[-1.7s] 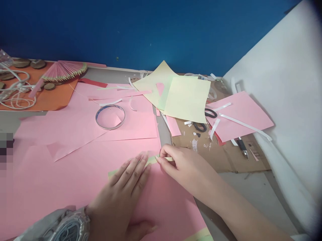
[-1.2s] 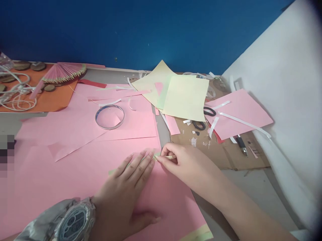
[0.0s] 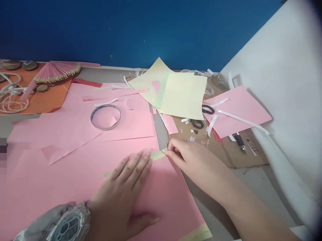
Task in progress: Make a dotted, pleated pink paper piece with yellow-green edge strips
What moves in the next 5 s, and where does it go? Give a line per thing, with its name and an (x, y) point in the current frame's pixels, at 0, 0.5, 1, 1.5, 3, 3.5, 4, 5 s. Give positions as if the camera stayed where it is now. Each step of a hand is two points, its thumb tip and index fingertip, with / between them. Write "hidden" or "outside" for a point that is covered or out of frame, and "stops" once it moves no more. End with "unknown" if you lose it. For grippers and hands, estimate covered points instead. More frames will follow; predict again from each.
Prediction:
pink paper sheet with yellow-green edging: (155, 201) (155, 200) (156, 203) (154, 205) hidden hidden hidden (151, 212)
left hand: (158, 216)/(154, 162) (158, 216)/(154, 162) (157, 214)/(155, 161) (170, 204)/(165, 155) unknown
right hand: (172, 149)/(181, 159) (172, 151)/(179, 161) (174, 152)/(180, 163) (172, 152)/(181, 162) (178, 151)/(178, 156) (178, 149)/(185, 159) (182, 148)/(185, 156) (155, 159)/(163, 157)

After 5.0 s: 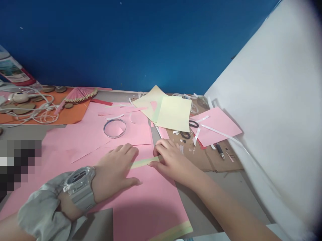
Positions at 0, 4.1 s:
pink paper sheet with yellow-green edging: (147, 201) (142, 183)
yellow-green paper strip: (138, 163) (133, 153)
black and clear pen: (219, 149) (301, 125)
left hand: (144, 176)/(138, 159) (128, 193)/(143, 180)
right hand: (151, 161)/(157, 159) (233, 145)/(239, 146)

